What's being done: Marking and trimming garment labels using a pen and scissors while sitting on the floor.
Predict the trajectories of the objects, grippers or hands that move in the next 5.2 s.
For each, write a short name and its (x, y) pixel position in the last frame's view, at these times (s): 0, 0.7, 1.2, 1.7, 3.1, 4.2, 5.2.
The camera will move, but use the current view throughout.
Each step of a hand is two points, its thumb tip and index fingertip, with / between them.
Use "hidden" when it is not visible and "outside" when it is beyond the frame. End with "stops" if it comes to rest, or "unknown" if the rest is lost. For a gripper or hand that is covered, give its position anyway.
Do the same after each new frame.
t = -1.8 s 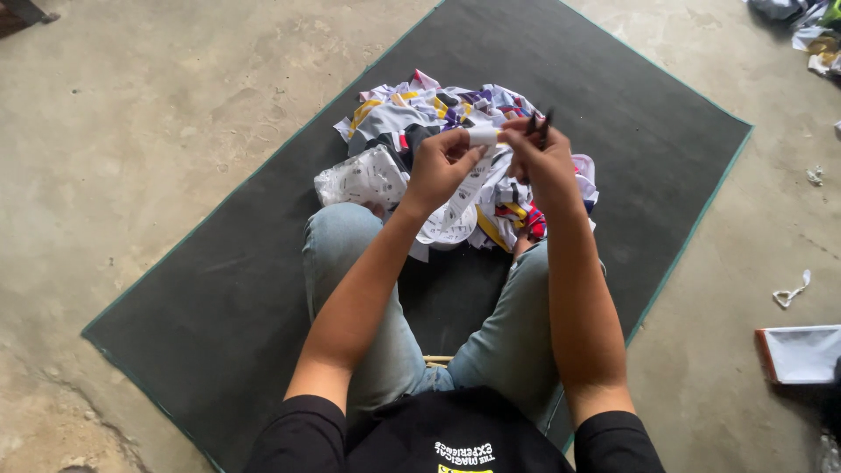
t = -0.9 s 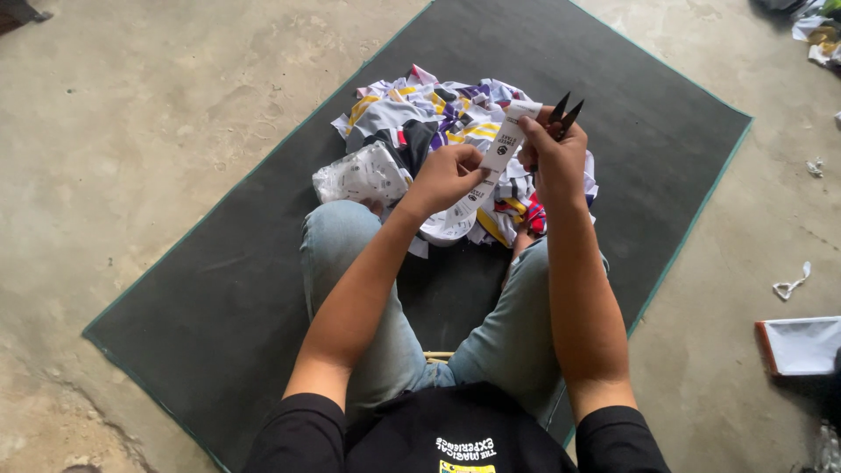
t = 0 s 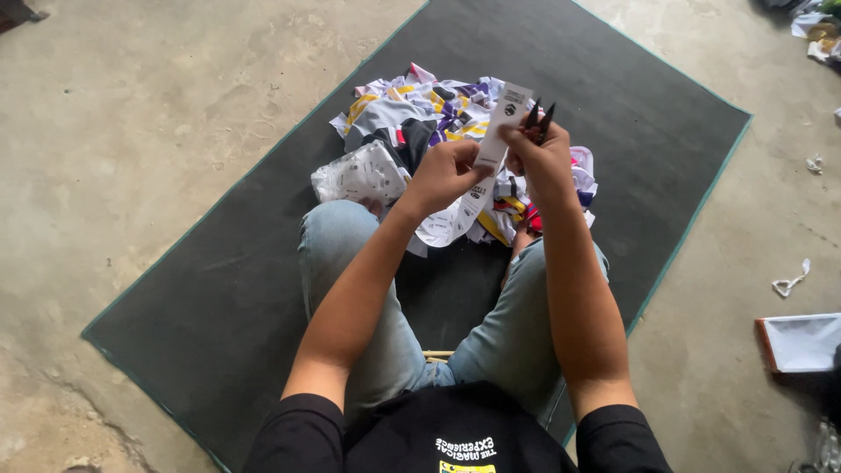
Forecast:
black and red thread snips: (537, 121) (561, 114) (560, 113) (524, 116) (510, 161) (499, 174) (497, 175)
white printed garment label: (503, 126) (516, 133) (516, 143) (488, 158) (473, 133) stops
left hand: (491, 170)/(491, 166) (492, 181)/(500, 124) (498, 198)/(513, 177) (486, 183)/(502, 150) (483, 185)/(472, 111) stops
right hand: (503, 127)/(515, 133) (524, 118)/(535, 129) (526, 117)/(536, 127) (502, 125)/(509, 117) (508, 154)/(510, 148) (499, 162)/(499, 160) (498, 162)/(494, 162)

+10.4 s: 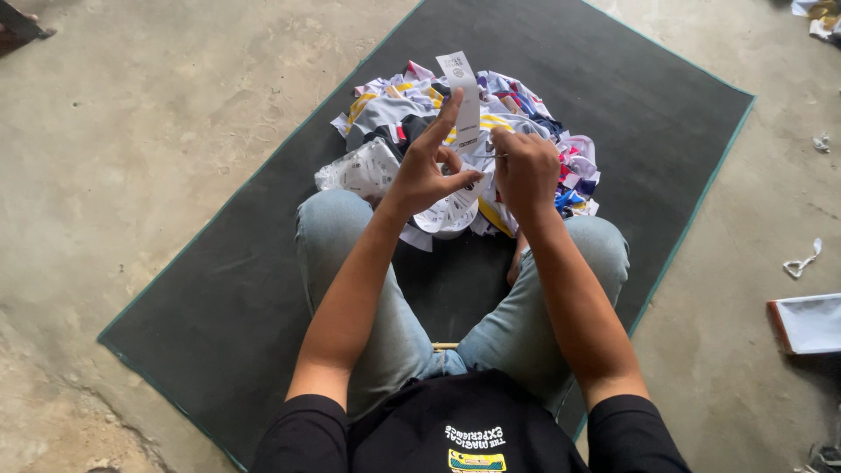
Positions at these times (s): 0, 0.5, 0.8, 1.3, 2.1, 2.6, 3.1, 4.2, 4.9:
black and red thread snips: (501, 154) (512, 149) (523, 148) (572, 123) (547, 140) (540, 139) (507, 138) (490, 141) (490, 141)
white printed garment label: (465, 105) (469, 88) (481, 107) (506, 133) (497, 147) (481, 158) (471, 163) (471, 167) (469, 171)
left hand: (479, 176)/(462, 95) (477, 169)/(468, 103) (487, 187)/(477, 109) (454, 148)/(453, 111) (498, 162)/(501, 131) (485, 143)/(484, 138) (474, 141)/(477, 134) (478, 143)/(484, 133) (480, 145)/(487, 133)
right hand: (497, 143)/(495, 140) (476, 158)/(471, 158) (485, 151)/(481, 138) (526, 130)/(544, 108) (504, 135)/(502, 135) (497, 138)/(495, 140) (495, 143)/(499, 136) (489, 152)/(485, 126) (491, 150)/(487, 127)

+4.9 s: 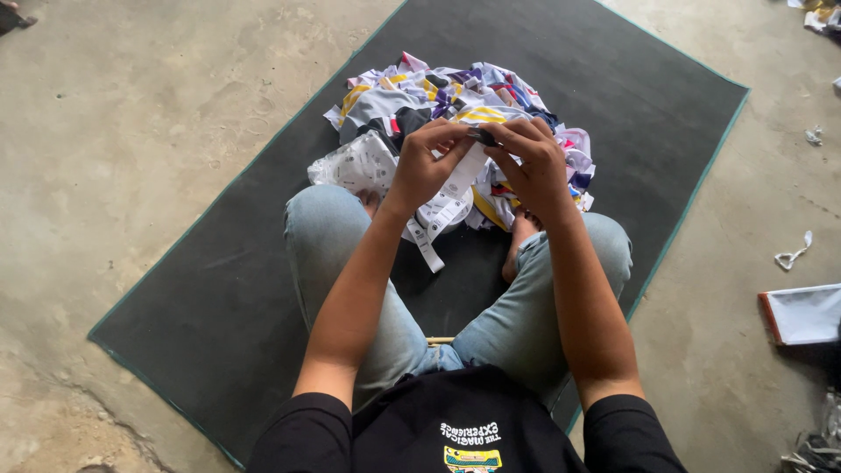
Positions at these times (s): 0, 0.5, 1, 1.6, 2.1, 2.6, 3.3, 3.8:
black and red thread snips: (485, 137) (484, 136) (481, 136) (493, 131) (519, 124) (507, 130) (526, 121) (533, 123)
white printed garment label: (464, 167) (464, 168) (464, 168) (468, 169) (472, 166) (469, 168) (481, 163) (475, 162)
right hand: (486, 146)/(482, 122) (484, 144)/(479, 120) (483, 145)/(478, 119) (491, 138)/(485, 122) (498, 134)/(500, 128) (483, 139)/(486, 138) (499, 135)/(497, 133) (550, 106)/(524, 104)

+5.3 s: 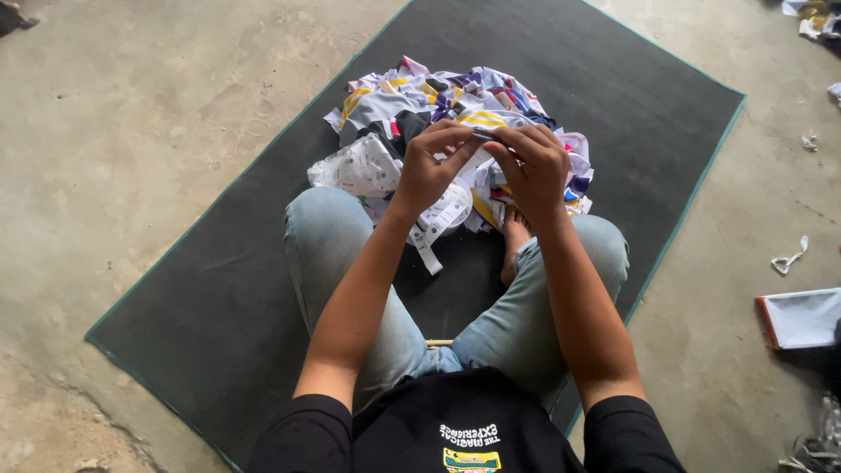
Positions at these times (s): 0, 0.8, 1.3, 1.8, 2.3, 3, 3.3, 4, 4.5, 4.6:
black and red thread snips: (486, 135) (510, 126) (503, 128) (506, 128) (493, 150) (530, 129) (526, 127) (581, 120) (540, 141) (538, 144)
white printed garment label: (470, 160) (471, 157) (463, 165) (463, 164) (463, 156) (501, 129) (488, 155) (509, 153) (492, 146) (489, 150)
left hand: (479, 142)/(484, 132) (474, 137)/(475, 128) (471, 134)/(473, 126) (470, 134)/(471, 124) (464, 128)/(466, 120) (488, 151)/(496, 130) (491, 155)/(487, 119) (506, 181)/(505, 149) (492, 164)/(492, 153) (494, 162)/(494, 149)
right hand: (488, 141)/(491, 132) (507, 127)/(505, 120) (500, 129)/(494, 125) (511, 125)/(500, 123) (473, 157)/(476, 156) (500, 132)/(503, 133) (499, 135)/(496, 128) (533, 123)/(558, 97) (497, 151)/(508, 122) (492, 149)/(501, 129)

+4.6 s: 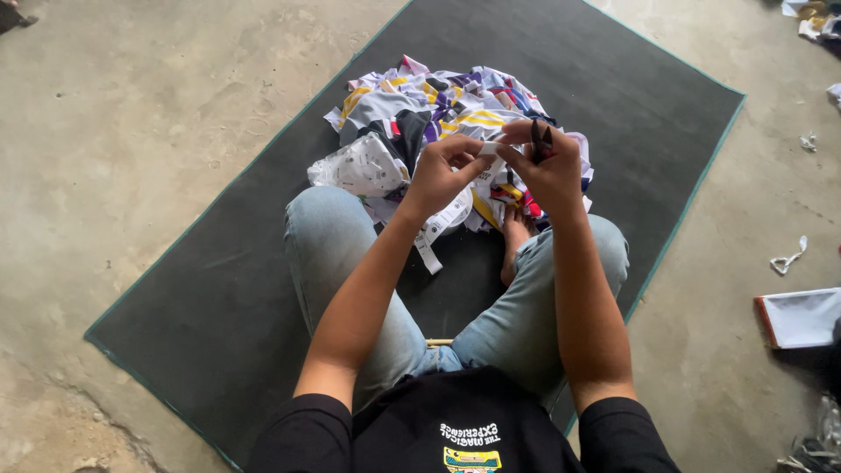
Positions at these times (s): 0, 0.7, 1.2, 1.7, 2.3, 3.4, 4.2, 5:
black and red thread snips: (540, 143) (567, 126) (525, 135) (520, 135) (521, 137) (522, 137) (498, 152) (492, 152)
white printed garment label: (490, 150) (502, 145) (483, 127) (486, 129) (489, 129) (489, 130) (467, 156) (467, 152)
left hand: (495, 161)/(495, 148) (497, 159)/(499, 152) (479, 138)/(475, 134) (480, 138)/(479, 134) (481, 137)/(480, 131) (481, 139)/(480, 132) (473, 137)/(471, 126) (467, 132)/(465, 123)
right hand: (494, 148)/(503, 129) (519, 134)/(525, 123) (491, 148)/(492, 144) (490, 149)/(491, 151) (493, 149)/(493, 150) (492, 147)/(493, 150) (480, 175)/(476, 174) (469, 171)/(476, 180)

